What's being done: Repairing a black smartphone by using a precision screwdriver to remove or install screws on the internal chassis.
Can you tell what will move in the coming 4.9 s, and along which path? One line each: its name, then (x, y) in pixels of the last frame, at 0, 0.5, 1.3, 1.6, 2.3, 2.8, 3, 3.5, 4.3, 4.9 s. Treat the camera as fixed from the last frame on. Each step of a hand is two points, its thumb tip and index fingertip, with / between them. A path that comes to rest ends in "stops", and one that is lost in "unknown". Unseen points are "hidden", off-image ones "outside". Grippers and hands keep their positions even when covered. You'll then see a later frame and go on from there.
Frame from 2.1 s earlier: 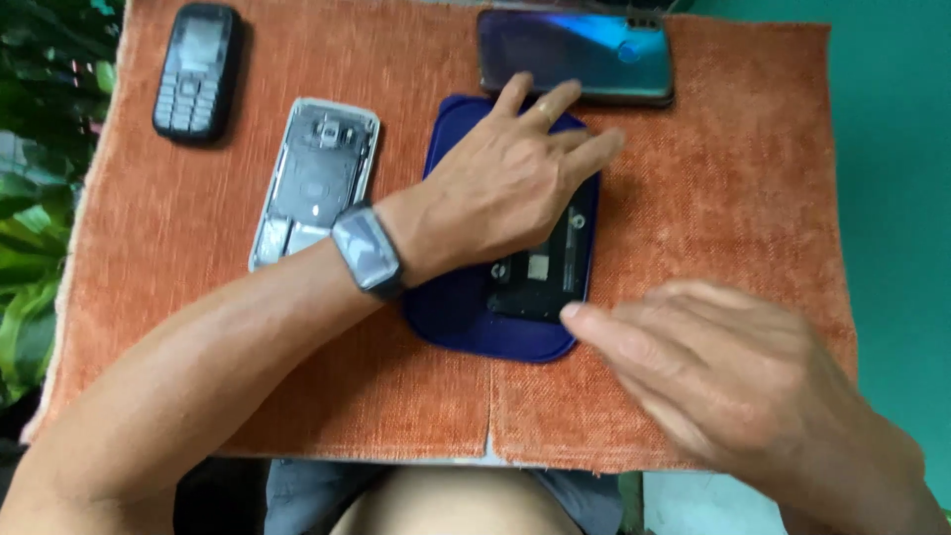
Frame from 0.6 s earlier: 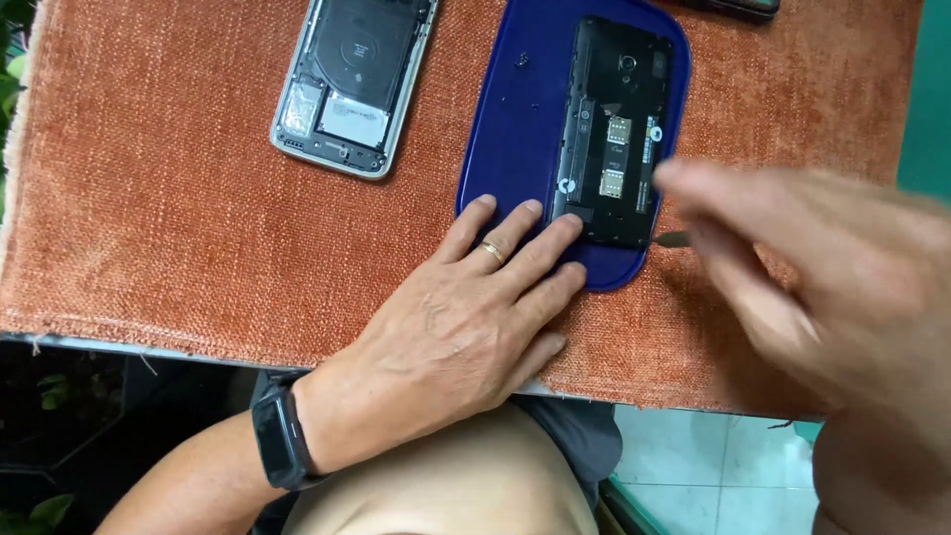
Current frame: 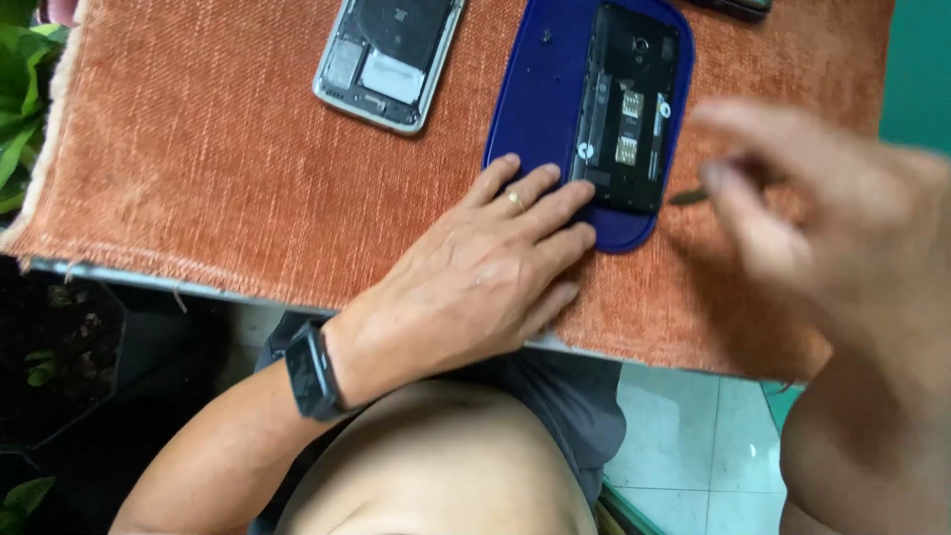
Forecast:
precision screwdriver: (707, 190) (724, 187) (744, 175) (725, 192) (721, 194) (737, 202) (728, 217) (735, 205) (732, 206) (716, 218)
left hand: (580, 281)/(588, 237) (573, 300)/(590, 251) (585, 327)/(607, 246) (578, 332)/(604, 249) (579, 337)/(587, 253) outside outside (511, 482)/(502, 422) (494, 417)/(502, 389) (490, 415)/(500, 391)
right hand: (718, 156)/(698, 115) (745, 147)/(763, 185) (750, 181)/(693, 114) (738, 174)/(704, 92) (728, 148)/(729, 99) (761, 197)/(724, 108) (747, 181)/(734, 134) (772, 182)/(739, 95) (742, 164)/(753, 133) (739, 188)/(713, 130)

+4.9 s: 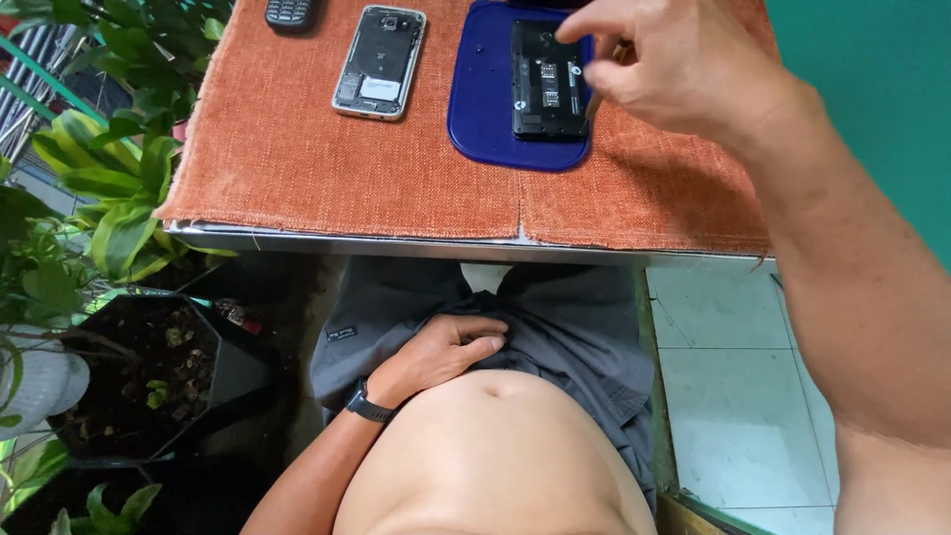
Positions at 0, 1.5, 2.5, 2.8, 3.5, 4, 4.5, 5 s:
left hand: (499, 340)/(510, 330) (476, 181)/(495, 131) (558, 194)/(547, 148) (556, 199)/(547, 153) (552, 202)/(546, 156) stops
right hand: (598, 68)/(567, 39) (604, 70)/(553, 30) (589, 57)/(557, 25) (604, 63)/(549, 17) (584, 58)/(554, 26) (577, 35)/(567, 17) (586, 53)/(555, 19) (594, 31)/(576, 16)

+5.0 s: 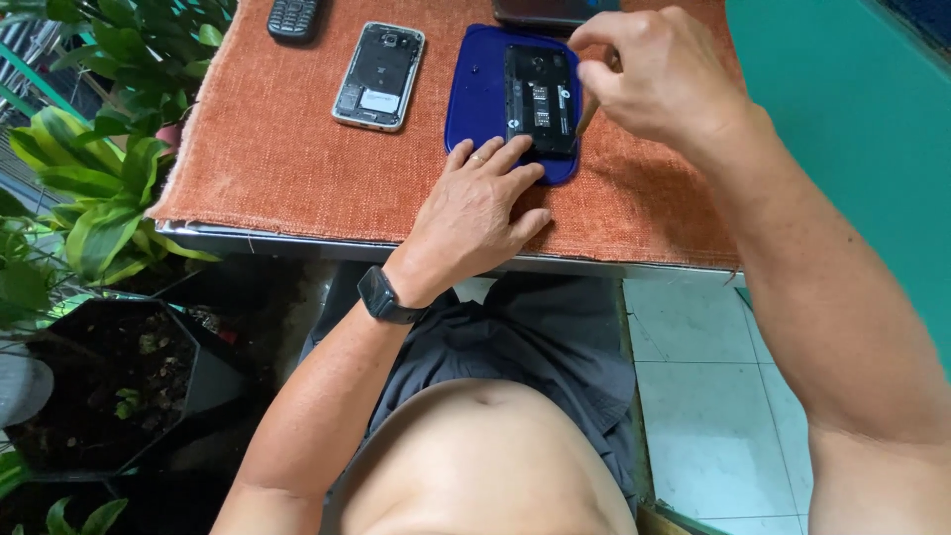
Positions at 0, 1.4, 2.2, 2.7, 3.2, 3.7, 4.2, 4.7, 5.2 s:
left hand: (545, 215)/(541, 176) (512, 187)/(516, 171) (517, 189)/(518, 173) stops
right hand: (591, 59)/(574, 45) (570, 70)/(554, 44) (564, 62)/(563, 58) (572, 56)/(566, 40) (589, 72)/(552, 35) (573, 74)/(548, 43) (566, 63)/(605, 89) (589, 76)/(544, 30) (568, 53)/(577, 49)

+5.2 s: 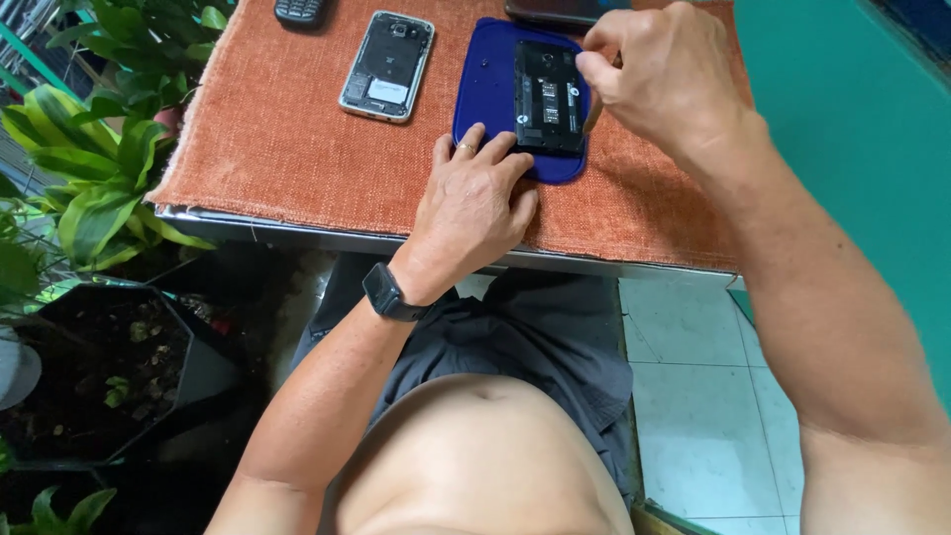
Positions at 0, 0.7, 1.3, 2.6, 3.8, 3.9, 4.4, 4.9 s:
right hand: (583, 49)/(591, 46) (585, 45)/(586, 48) (603, 81)/(545, 37) (613, 65)/(580, 37) (593, 58)/(584, 38) (607, 53)/(582, 38) (611, 76)/(575, 40) (603, 55)/(601, 40)

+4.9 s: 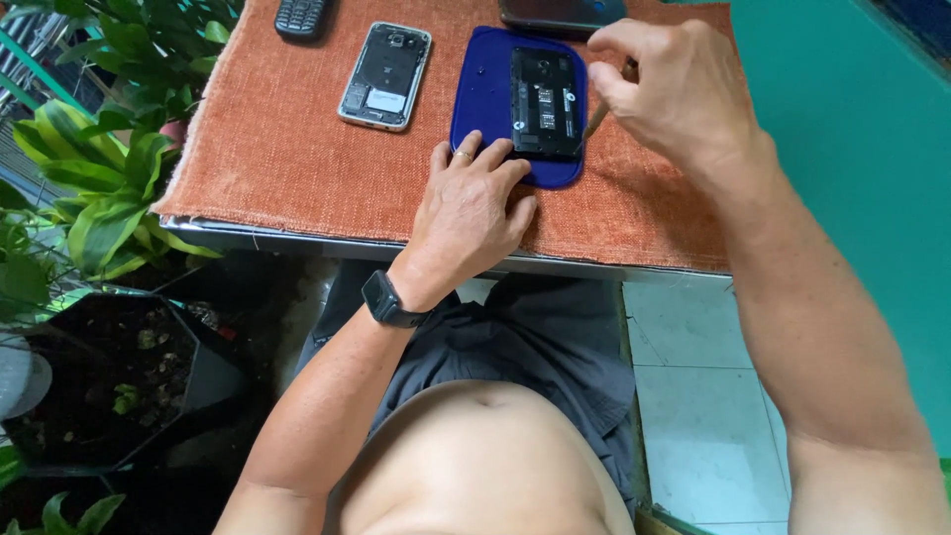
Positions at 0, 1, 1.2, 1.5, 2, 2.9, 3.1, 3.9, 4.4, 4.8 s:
right hand: (596, 61)/(594, 47) (595, 69)/(573, 39) (601, 77)/(572, 36) (600, 89)/(557, 54) (596, 70)/(567, 52) (603, 77)/(566, 40) (594, 56)/(589, 49) (601, 82)/(578, 18) (601, 76)/(561, 43) (579, 70)/(568, 55)

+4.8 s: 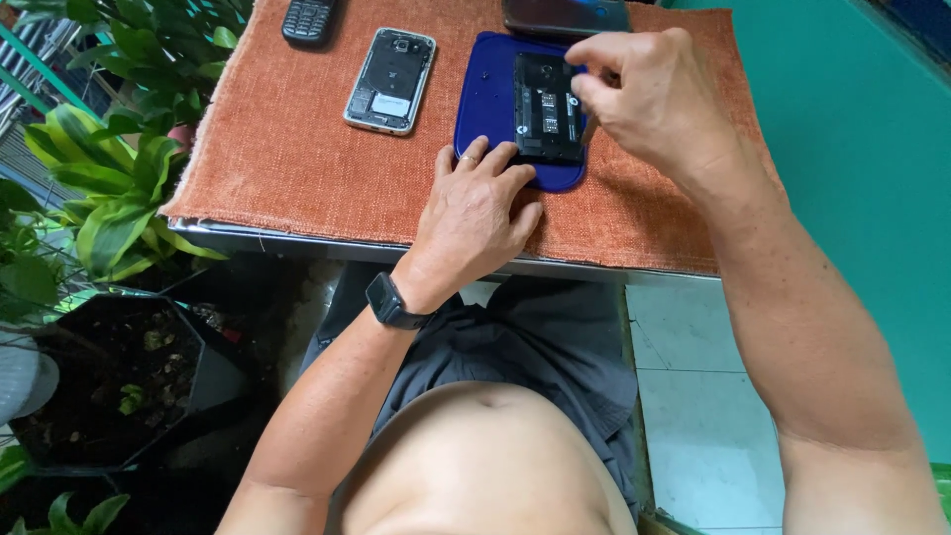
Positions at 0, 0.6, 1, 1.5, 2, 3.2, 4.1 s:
right hand: (581, 73)/(570, 59) (609, 72)/(573, 52) (600, 84)/(554, 55) (611, 83)/(565, 39) (608, 88)/(565, 47) (599, 84)/(569, 68) (589, 73)/(580, 58)

